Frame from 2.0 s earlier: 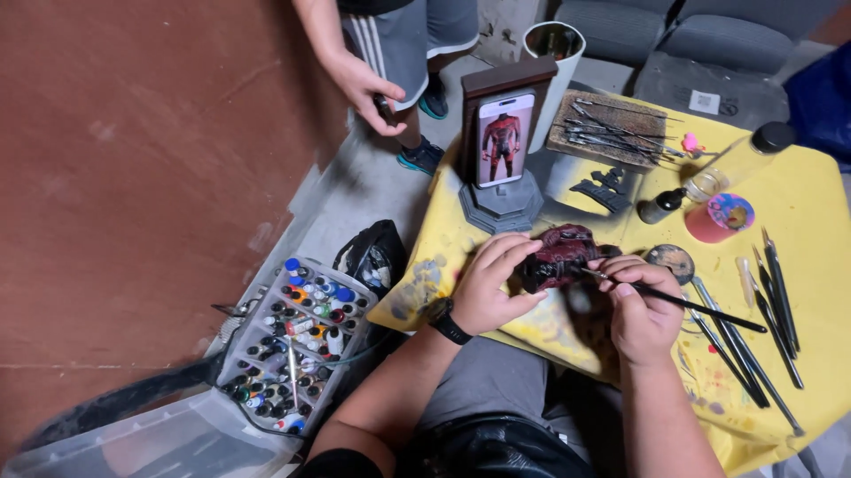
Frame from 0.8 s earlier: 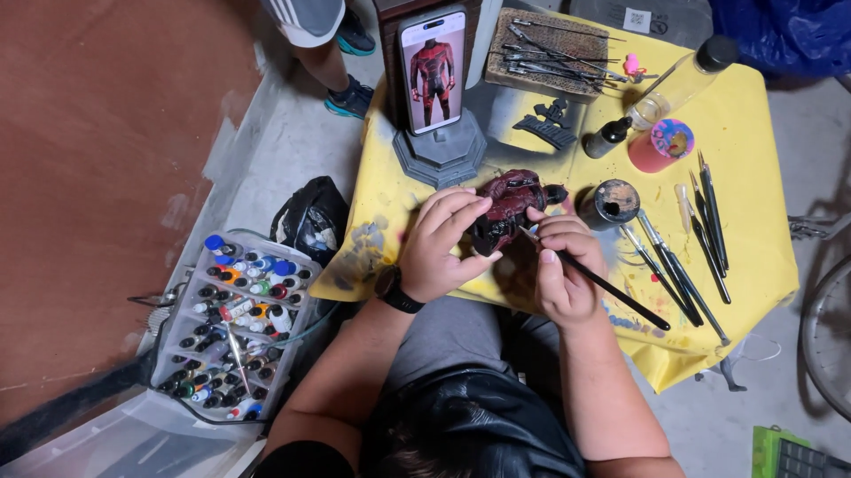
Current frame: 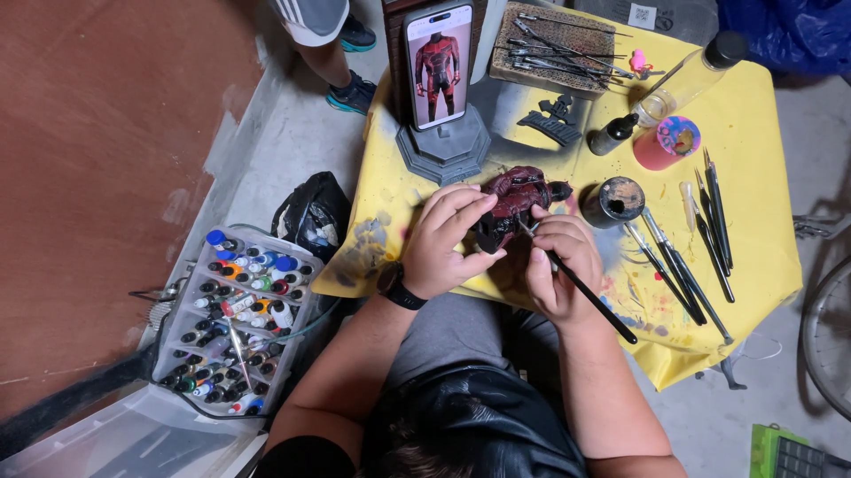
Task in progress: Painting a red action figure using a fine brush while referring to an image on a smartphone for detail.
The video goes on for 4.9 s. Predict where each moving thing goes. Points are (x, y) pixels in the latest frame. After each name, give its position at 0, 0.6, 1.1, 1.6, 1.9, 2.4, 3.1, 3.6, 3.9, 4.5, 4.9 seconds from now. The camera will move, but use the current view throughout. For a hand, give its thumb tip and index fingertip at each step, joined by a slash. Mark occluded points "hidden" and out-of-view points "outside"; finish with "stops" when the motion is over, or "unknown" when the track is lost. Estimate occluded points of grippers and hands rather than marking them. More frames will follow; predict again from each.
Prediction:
long black fine-tip paintbrush: (578, 283) (575, 282) (578, 280) (624, 294) (695, 261) (688, 256) (612, 281) (593, 282) stops
right hand: (537, 248)/(537, 239) (535, 247)/(534, 239) (537, 247)/(536, 238) (578, 257)/(573, 247) (662, 234)/(657, 231) (651, 232)/(646, 226) (562, 251)/(557, 244) (547, 251)/(545, 243) stops

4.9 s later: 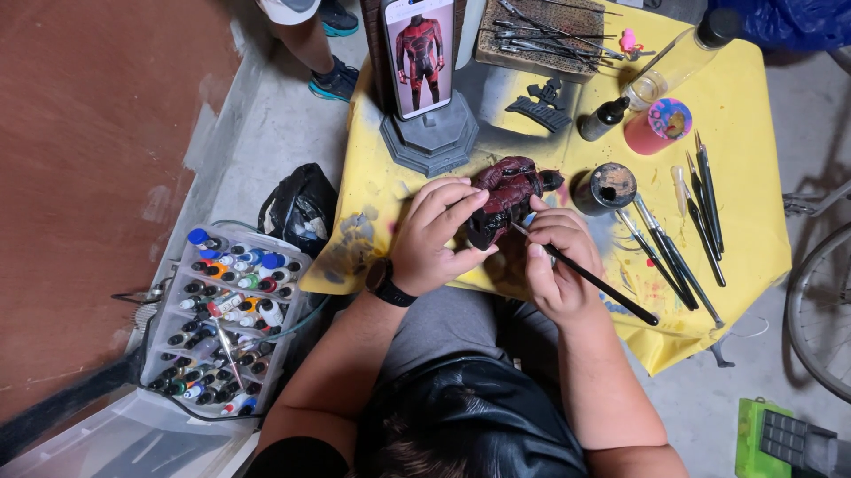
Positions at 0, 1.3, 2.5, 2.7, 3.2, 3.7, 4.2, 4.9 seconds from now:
long black fine-tip paintbrush: (585, 272) (580, 273) (574, 275) (574, 275) (575, 275) (582, 275) (707, 255) (678, 237)
right hand: (534, 244)/(532, 236) (533, 242)/(533, 234) (529, 242)/(528, 233) (528, 243)/(527, 233) (528, 243)/(528, 233) (533, 243)/(529, 237) (666, 224)/(655, 221) (645, 212)/(634, 212)

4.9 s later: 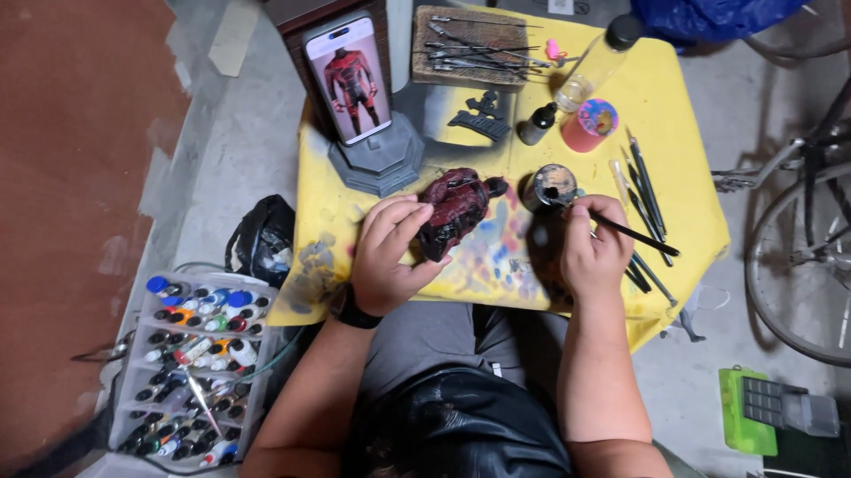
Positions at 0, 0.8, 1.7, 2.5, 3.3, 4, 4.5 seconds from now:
long black fine-tip paintbrush: (618, 227) (543, 280) (531, 280) stops
right hand: (585, 207)/(576, 208) (493, 254)/(490, 248) (481, 255)/(481, 247) stops

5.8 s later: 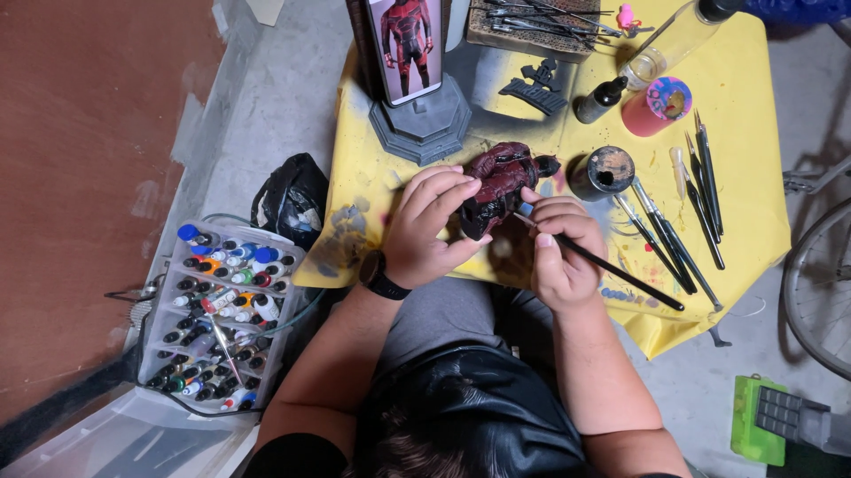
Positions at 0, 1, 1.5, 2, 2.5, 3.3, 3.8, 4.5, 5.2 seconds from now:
red and black action figure: (500, 185) (495, 185) (499, 193) (502, 196) (502, 196) (504, 196) (501, 183) (518, 193) (533, 215)
long black fine-tip paintbrush: (598, 262) (624, 269) (611, 276) (600, 274) (599, 271) (602, 271) (613, 265) (602, 238) (647, 215)
left hand: (493, 226)/(479, 182) (497, 229)/(471, 193) (507, 237)/(490, 200) (512, 240)/(495, 202) (514, 240)/(495, 202) (511, 237)/(497, 201) (494, 250)/(441, 200) (520, 284)/(456, 228) (490, 232)/(513, 204)
right hand: (546, 231)/(541, 225) (566, 240)/(561, 235) (552, 240)/(550, 237) (546, 237)/(543, 231) (545, 235)/(542, 231) (547, 237)/(544, 234) (612, 222)/(607, 202) (566, 197)/(598, 184) (581, 197)/(599, 169)

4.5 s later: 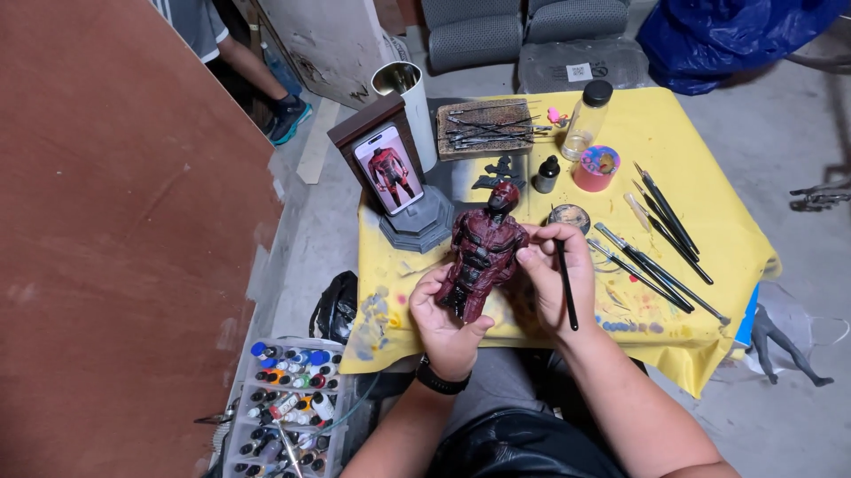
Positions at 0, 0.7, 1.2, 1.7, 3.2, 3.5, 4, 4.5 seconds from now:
red and black action figure: (483, 254) (493, 266) (475, 259) (484, 235) (480, 246) stops
long black fine-tip paintbrush: (565, 275) (576, 247) (593, 246) (653, 237) (591, 288) (581, 294) (573, 297) (570, 298)
left hand: (496, 320)/(440, 288) (463, 285)/(476, 261) (460, 276)/(468, 266) (472, 257)/(474, 238) (481, 270)/(468, 248) stops
right hand: (526, 250)/(547, 235) (522, 245)/(532, 223) (555, 219)/(549, 211) (604, 237)/(605, 227) (548, 276)/(553, 268) (539, 280)/(544, 274) (531, 282)/(536, 277) (527, 281)/(532, 277)

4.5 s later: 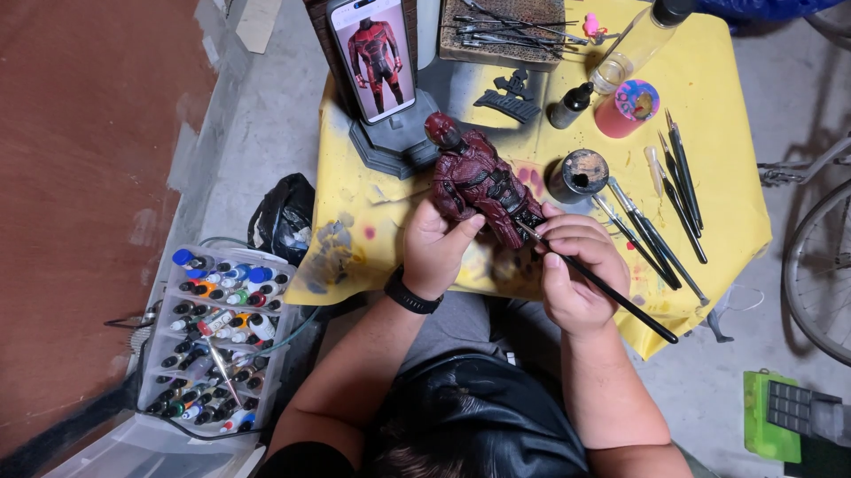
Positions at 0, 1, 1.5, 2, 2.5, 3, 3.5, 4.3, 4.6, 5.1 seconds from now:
red and black action figure: (483, 181) (482, 181) (481, 182) (480, 182) (482, 191) (483, 192) (482, 192) (481, 193) (487, 204) (486, 201)
long black fine-tip paintbrush: (596, 280) (599, 280) (600, 280) (596, 282) (617, 274) (613, 275) (615, 274) (641, 265) (675, 222) (671, 225)
right hand: (546, 249)/(552, 245) (550, 246)/(555, 243) (552, 249)/(554, 245) (549, 250)/(552, 246) (566, 253)/(566, 246) (561, 252)/(562, 246) (564, 251)/(565, 244) (595, 238)/(595, 234) (630, 199)/(629, 197) (626, 202)/(625, 198)

